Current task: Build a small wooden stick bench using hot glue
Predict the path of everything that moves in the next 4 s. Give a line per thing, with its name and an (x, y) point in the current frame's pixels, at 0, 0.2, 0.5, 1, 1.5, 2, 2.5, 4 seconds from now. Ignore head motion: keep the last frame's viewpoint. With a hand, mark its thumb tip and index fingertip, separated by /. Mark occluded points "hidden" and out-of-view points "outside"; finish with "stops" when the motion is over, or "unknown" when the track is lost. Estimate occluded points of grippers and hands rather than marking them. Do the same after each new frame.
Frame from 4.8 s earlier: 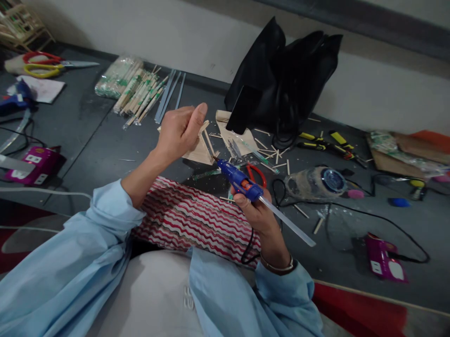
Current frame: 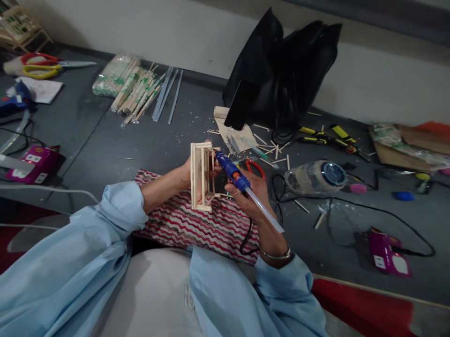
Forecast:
wooden stick bench: (202, 176) (202, 176) (202, 177) (201, 171) (196, 165) (190, 145) hidden (185, 143)
blue hot glue gun: (233, 174) (233, 173) (230, 174) (234, 174) (249, 171) (245, 171) (241, 174) (227, 185)
left hand: (215, 139)/(213, 158) (214, 139)/(212, 158) (216, 140)/(218, 158) (209, 139)/(214, 156) (201, 120)/(204, 145) (157, 84)/(186, 124) unknown
right hand: (224, 184)/(232, 185) (223, 184)/(231, 185) (222, 186)/(228, 184) (223, 189)/(229, 186) (243, 187)/(234, 178) (242, 187)/(233, 177) (239, 192)/(232, 181) (224, 195)/(222, 186)

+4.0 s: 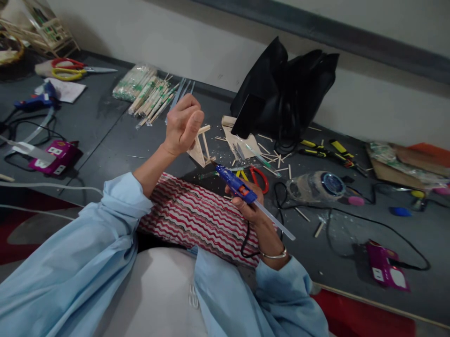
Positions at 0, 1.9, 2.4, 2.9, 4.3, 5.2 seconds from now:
wooden stick bench: (199, 146) (189, 143) (195, 149) (206, 155) (212, 169) (209, 173)
blue hot glue gun: (237, 185) (334, 168) (336, 177) (337, 181) stops
left hand: (198, 104)/(195, 128) (141, 84)/(187, 122) (165, 95)/(191, 126) (170, 97)/(200, 136) (201, 150)/(218, 157) (198, 148)/(225, 159)
right hand: (231, 196)/(229, 189) (306, 166)/(320, 171) (320, 182)/(338, 182) (216, 182)/(201, 183) (232, 164)/(229, 163) (247, 163)/(246, 162)

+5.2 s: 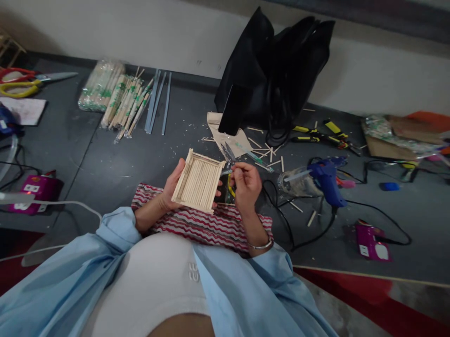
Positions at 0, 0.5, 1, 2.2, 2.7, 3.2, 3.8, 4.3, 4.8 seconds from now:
wooden stick bench: (198, 182) (196, 185) (194, 183) (191, 174) (193, 170) (196, 170) (194, 167) (204, 161) (197, 157)
left hand: (183, 157)/(214, 164) (182, 159)/(211, 165) (175, 158)/(203, 164) (182, 152)/(200, 155) (174, 151)/(198, 151) (174, 148)/(198, 151) (171, 147)/(195, 150) (180, 152)/(189, 153) (177, 144)/(171, 159)
right hand: (236, 168)/(235, 165) (243, 168)/(236, 176) (222, 176)/(223, 164) (208, 188)/(210, 199) (221, 188)/(218, 180) (225, 181)/(223, 184) (221, 183)/(222, 174) (236, 172)/(234, 178) (224, 172)/(228, 182)

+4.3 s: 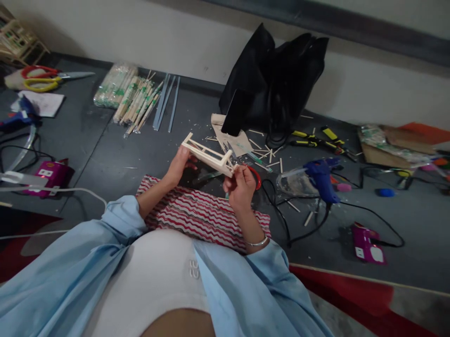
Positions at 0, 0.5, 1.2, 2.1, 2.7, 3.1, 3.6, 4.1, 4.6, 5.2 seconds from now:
wooden stick bench: (208, 156) (201, 153) (202, 152) (201, 148) (203, 150) (199, 149) (197, 153) (201, 155) (202, 155) (200, 162)
left hand: (186, 146)/(194, 150) (184, 139)/(176, 154) (187, 140)/(181, 155) (184, 138)/(178, 155) (186, 140)/(180, 156) (182, 138)/(177, 153) (181, 142)/(174, 156) (183, 146)/(180, 143) (188, 147)/(189, 141) (181, 144)/(186, 143)
right hand: (237, 166)/(235, 174) (226, 167)/(229, 178) (206, 176)/(205, 175) (239, 163)/(235, 171) (225, 170)/(229, 161) (241, 163)/(239, 168) (257, 161)/(250, 170) unknown

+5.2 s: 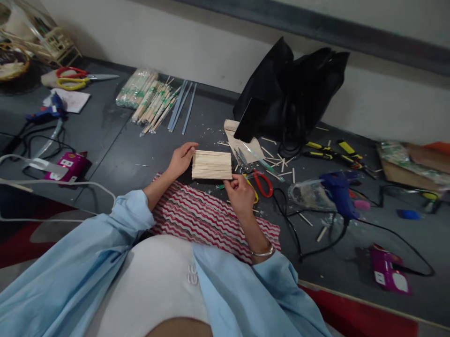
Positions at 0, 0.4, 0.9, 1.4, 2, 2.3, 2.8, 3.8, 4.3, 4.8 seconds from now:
wooden stick bench: (212, 166) (206, 169) (202, 166) stops
short wooden stick piece: (224, 144) (224, 144) (224, 144) (224, 144) (224, 144) (224, 144) (224, 144) (222, 144) (235, 169) (228, 175)
short wooden stick piece: hidden hidden hidden hidden hidden hidden (235, 163) (229, 185) (225, 178) (224, 176)
left hand: (193, 147)/(198, 146) (195, 150)/(195, 156) (193, 148)/(191, 154) (190, 146)/(192, 147) (233, 200)/(238, 203) (231, 201)/(236, 204) (231, 197)/(235, 199) (232, 187)/(228, 194) (228, 181)/(231, 185) (228, 179)/(223, 189)
right hand: (226, 179)/(228, 177) (221, 183)/(222, 183) (250, 175)/(247, 180) (236, 202)/(236, 205) (245, 171)/(243, 169) (251, 166)/(247, 164) (240, 165)/(237, 166) (227, 145)/(225, 144) (233, 169)/(234, 171) (226, 176)/(226, 179)

